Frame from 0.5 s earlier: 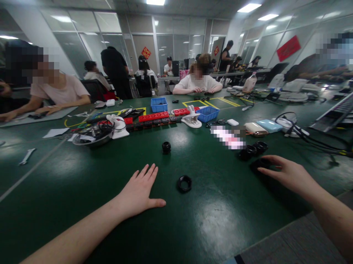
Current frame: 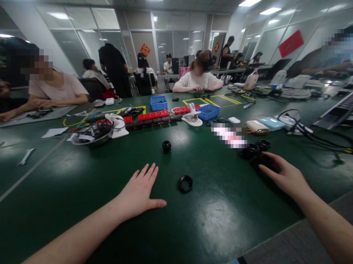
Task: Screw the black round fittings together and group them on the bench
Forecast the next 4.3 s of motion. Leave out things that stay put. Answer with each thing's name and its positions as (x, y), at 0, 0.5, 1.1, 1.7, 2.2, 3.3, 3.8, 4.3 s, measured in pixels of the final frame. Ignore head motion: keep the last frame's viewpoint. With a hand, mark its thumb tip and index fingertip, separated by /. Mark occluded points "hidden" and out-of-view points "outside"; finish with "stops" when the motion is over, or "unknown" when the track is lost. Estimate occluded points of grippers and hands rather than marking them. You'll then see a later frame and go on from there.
black hexagonal ring nut: (185, 184) (185, 184) (185, 184) (185, 184) (185, 184) (185, 184) (186, 184) (205, 164)
right hand: (260, 164)/(262, 153) (256, 166)/(261, 156) (259, 168)/(261, 156) (260, 167)/(263, 153) (259, 169)/(261, 155) (217, 187)/(214, 168) (183, 196)/(178, 173) (202, 170)/(197, 160)

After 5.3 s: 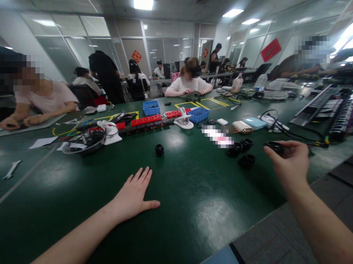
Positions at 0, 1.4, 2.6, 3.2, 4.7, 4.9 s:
black hexagonal ring nut: (275, 149) (250, 156) stops
black round threaded fitting: (159, 150) (159, 150) (159, 150) (158, 149) (159, 216) (159, 212)
right hand: (265, 147)/(282, 141) (244, 159)/(246, 151) (273, 152)/(272, 142) unknown

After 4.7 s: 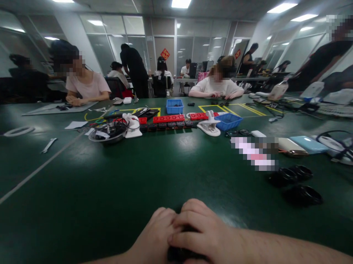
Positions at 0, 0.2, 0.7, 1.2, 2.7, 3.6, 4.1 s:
black round threaded fitting: (178, 249) (176, 242) (177, 238) (176, 234) (180, 242) (176, 240) (183, 238)
left hand: (188, 256)/(188, 238) (183, 253)/(184, 234) (185, 250)/(180, 231) (182, 246)/(176, 231) (184, 245)/(180, 230) (185, 249)/(186, 231) (186, 255)/(185, 232)
right hand: outside/(169, 244) outside/(174, 247) (180, 257)/(172, 233) (179, 252)/(171, 232) outside/(176, 241) outside outside/(179, 227)

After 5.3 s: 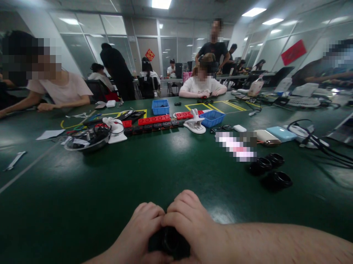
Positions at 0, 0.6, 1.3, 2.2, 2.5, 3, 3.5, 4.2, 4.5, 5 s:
black round threaded fitting: (170, 241) (162, 243) (169, 240) (161, 245) (162, 244) (169, 240) (162, 245) (170, 238) (170, 239) (163, 245)
left hand: (173, 258)/(169, 233) (173, 253)/(168, 238) (171, 258)/(172, 233) (174, 253)/(168, 241) (170, 253)/(170, 237) (171, 255)/(168, 238) (170, 254)/(166, 241) (173, 255)/(169, 237) (173, 258)/(168, 238) (172, 255)/(167, 241)
right hand: outside/(162, 229) (169, 263)/(162, 262) outside/(160, 227) outside outside (162, 260)/(166, 235) outside (170, 260)/(169, 233) outside/(167, 234) outside/(162, 259)

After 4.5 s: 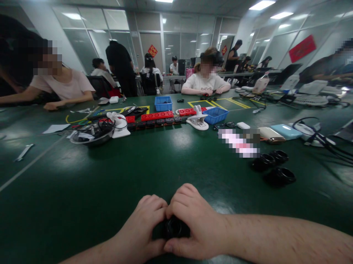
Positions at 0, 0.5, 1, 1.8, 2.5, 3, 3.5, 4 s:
black round threaded fitting: (173, 228) (166, 233) (165, 230) (170, 232) (166, 231) (173, 229) (166, 231) (167, 234)
left hand: (175, 246)/(171, 228) (175, 244)/(169, 230) (171, 242)/(171, 229) (173, 241)/(170, 229) (170, 241)/(172, 226) (176, 246)/(175, 224) (177, 243)/(169, 231) (175, 242)/(175, 221)
right hand: (164, 252)/(170, 223) (177, 250)/(166, 245) (174, 262)/(173, 256) (165, 252)/(165, 226) (173, 260)/(176, 257) (164, 262)/(164, 216) (171, 249)/(165, 243) outside/(159, 240)

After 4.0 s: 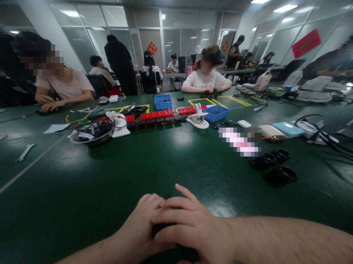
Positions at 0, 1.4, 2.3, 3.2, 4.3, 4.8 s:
black round threaded fitting: (165, 234) (164, 229) (174, 231) (176, 231) (170, 227) (174, 227)
left hand: (174, 241)/(175, 220) (171, 241)/(167, 228) unknown
right hand: outside/(157, 240) (164, 257)/(162, 245) (167, 243)/(166, 226) (165, 248)/(164, 226) (164, 258)/(162, 247) (167, 237)/(166, 225)

